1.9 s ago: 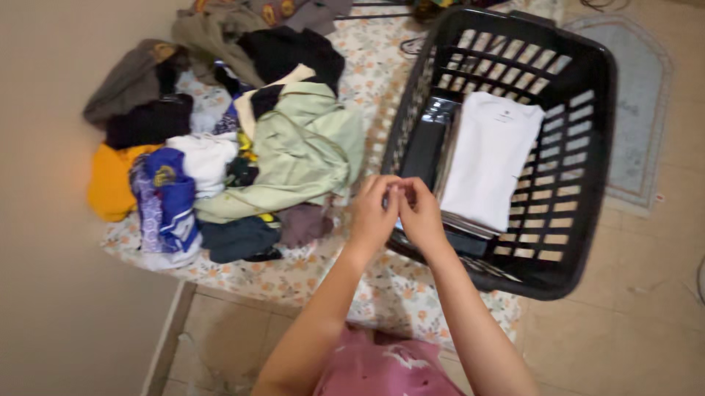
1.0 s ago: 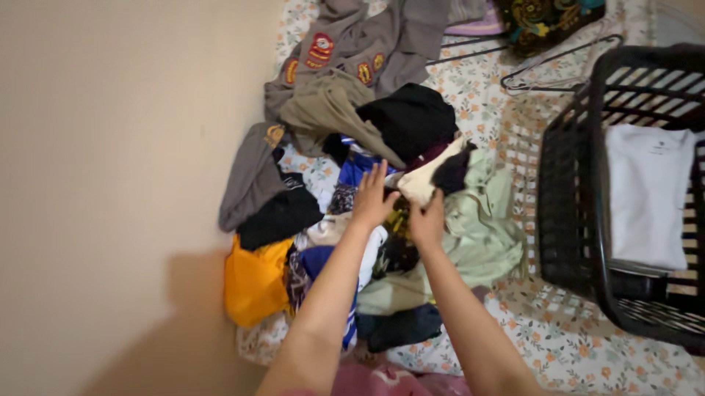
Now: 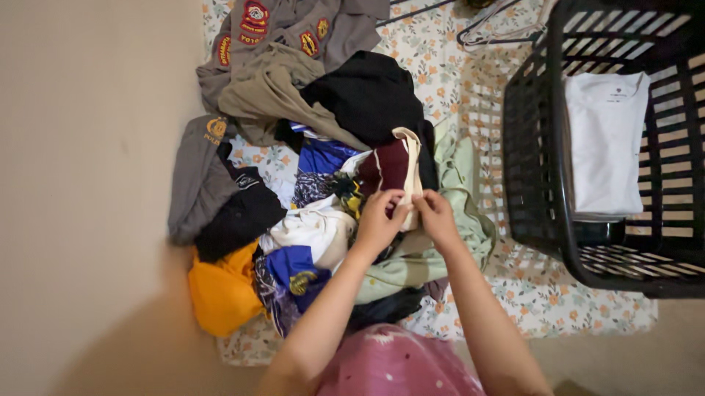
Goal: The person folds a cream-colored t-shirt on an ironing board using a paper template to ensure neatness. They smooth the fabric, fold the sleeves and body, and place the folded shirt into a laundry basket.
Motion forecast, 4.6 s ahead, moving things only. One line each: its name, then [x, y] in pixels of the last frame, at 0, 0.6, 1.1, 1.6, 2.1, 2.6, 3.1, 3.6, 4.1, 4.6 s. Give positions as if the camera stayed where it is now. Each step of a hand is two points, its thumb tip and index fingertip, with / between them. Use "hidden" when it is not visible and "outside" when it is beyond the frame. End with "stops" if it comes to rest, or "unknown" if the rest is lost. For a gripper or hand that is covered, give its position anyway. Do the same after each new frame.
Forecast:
cream t-shirt with palm tree print: [412, 176] [449, 210] [422, 266] outside outside outside outside outside outside outside
left hand: [406, 207]/[401, 197] [455, 244]/[446, 236] [377, 245]/[383, 239] outside outside outside outside outside outside outside
right hand: [415, 199]/[415, 205] [437, 230]/[437, 211] [432, 258]/[445, 232] outside outside outside outside outside outside outside

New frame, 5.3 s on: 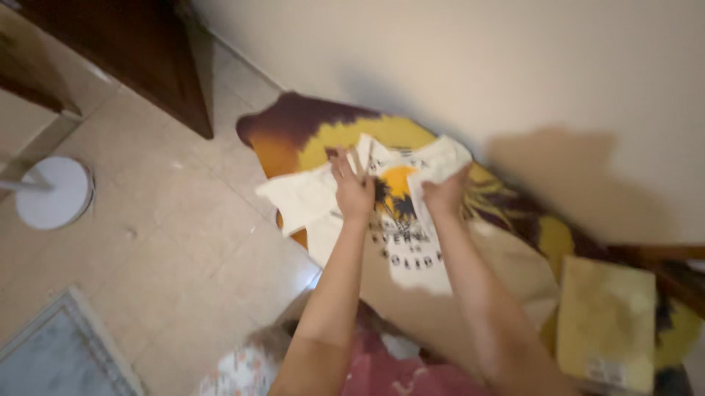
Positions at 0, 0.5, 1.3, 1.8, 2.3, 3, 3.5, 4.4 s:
cream t-shirt with palm tree print: [408, 236] [385, 196] [379, 202] [397, 203] [394, 199] [411, 218] [411, 226] [415, 218]
left hand: [368, 177]/[340, 152] [273, 122]/[273, 118] [481, 268]/[480, 252] [417, 305]/[393, 310] [374, 305]/[379, 292] [446, 338]/[415, 348] [504, 297]/[496, 264] [437, 180]/[432, 146]
right hand: [430, 171]/[449, 158] [391, 104]/[393, 81] [488, 261]/[488, 235] [507, 280]/[527, 276] [419, 309]/[406, 315] [499, 273]/[476, 271] [536, 248]/[518, 234] [476, 222]/[478, 210]

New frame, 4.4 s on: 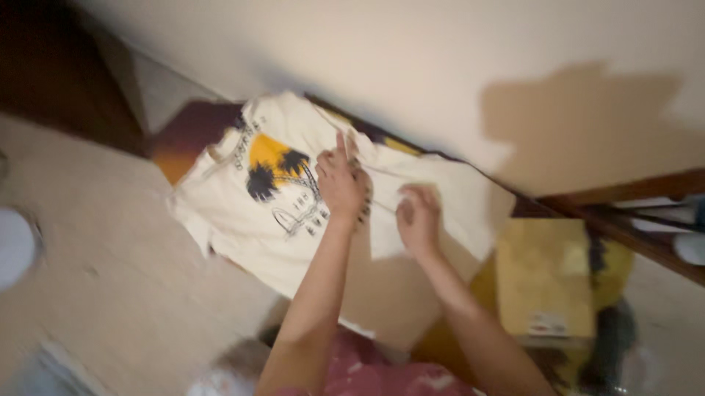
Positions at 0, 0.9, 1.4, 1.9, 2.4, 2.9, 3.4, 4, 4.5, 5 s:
cream t-shirt with palm tree print: [342, 215] [335, 212] [337, 213] [336, 204] [333, 213] [337, 215] [345, 221] [353, 241] [356, 230] [355, 231]
left hand: [354, 173]/[337, 138] [365, 120]/[357, 113] [415, 152]/[411, 152] [418, 172]/[420, 159] [426, 157]/[420, 148] [425, 242]/[427, 213] [335, 314]/[330, 304] [354, 342]/[370, 333] [372, 326]/[381, 323] [262, 277]/[276, 260]
right hand: [403, 206]/[402, 194] [438, 170]/[444, 162] [484, 184]/[494, 189] [478, 191]/[499, 186] [453, 180]/[464, 166] [440, 222]/[454, 201] [409, 328]/[430, 307] [403, 333]/[405, 323] [422, 349]/[445, 336] [363, 280]/[367, 266]

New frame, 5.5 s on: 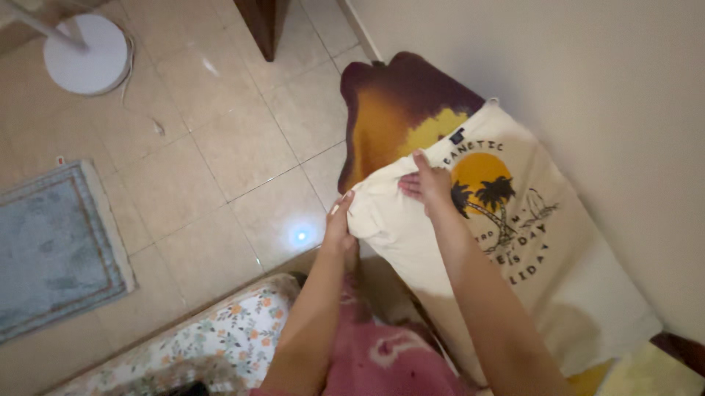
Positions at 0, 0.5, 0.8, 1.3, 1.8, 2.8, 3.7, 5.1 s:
cream t-shirt with palm tree print: [512, 247] [489, 226] [491, 229] [482, 223] [492, 208] [492, 208] [490, 225] [484, 237]
left hand: [348, 194]/[352, 194] [305, 190]/[302, 197] [337, 160]/[331, 156] [373, 137]/[360, 145] [406, 146]/[413, 119] [423, 140]/[432, 113] [358, 154]/[356, 162] [385, 265]/[392, 265]
right hand: [418, 156]/[413, 172] [368, 146]/[368, 151] [438, 116]/[439, 103] [461, 84]/[463, 83] [443, 118]/[449, 98] [425, 142]/[427, 112] [397, 195]/[399, 175] [417, 293]/[409, 270]

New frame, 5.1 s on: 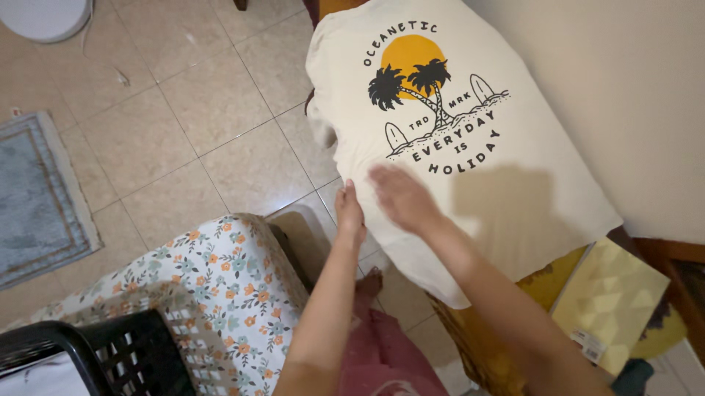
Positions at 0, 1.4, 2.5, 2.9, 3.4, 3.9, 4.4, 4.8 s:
left hand: [349, 181]/[358, 186] [399, 274]/[418, 281] [534, 240]/[537, 206] [551, 209]/[565, 184] [547, 168]/[565, 149] [490, 61]/[506, 42] [505, 51]/[509, 21] [570, 278]/[592, 275]
right hand: [376, 193]/[370, 173] [418, 321]/[407, 310] [584, 241]/[603, 227] [572, 221]/[593, 202] [572, 191]/[595, 180] [476, 73]/[492, 53] [506, 84]/[518, 67] [570, 283]/[586, 273]

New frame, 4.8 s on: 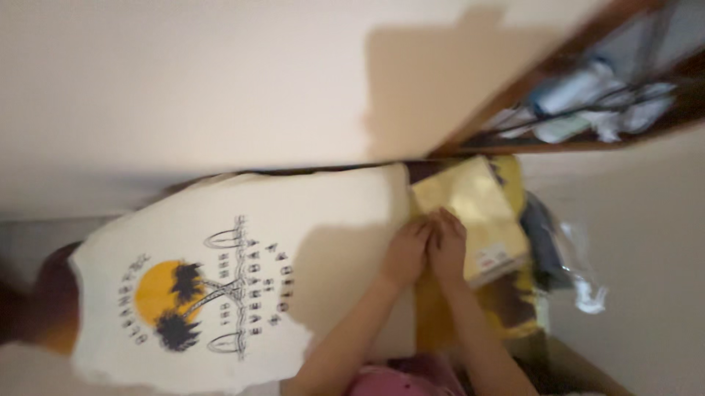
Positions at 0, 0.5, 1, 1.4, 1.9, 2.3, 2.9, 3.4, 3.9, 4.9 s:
cream t-shirt with palm tree print: [259, 280] [259, 280] [259, 280] [259, 280] [259, 280] [259, 280] [242, 295] [250, 278] [258, 270] [282, 269]
yellow paper folding template: [474, 220] [457, 217] [331, 235] [216, 260] [187, 267] [190, 264] [194, 250] stops
left hand: [427, 243]/[433, 221] [450, 226]/[438, 221] [323, 276]/[299, 266] [162, 323]/[154, 321] [119, 333]/[102, 334] [122, 327]/[94, 335] [148, 386]/[165, 378] [113, 293]/[132, 277] [131, 369]/[108, 374] [366, 345]/[355, 338]
right hand: [435, 232]/[433, 215] [462, 239]/[487, 217] [386, 242]/[388, 227] [262, 250]/[261, 235] [232, 258]/[235, 223] [225, 260]/[229, 223] outside/[135, 348] [155, 326]/[166, 270] [233, 310]/[238, 285] [352, 311]/[349, 307]

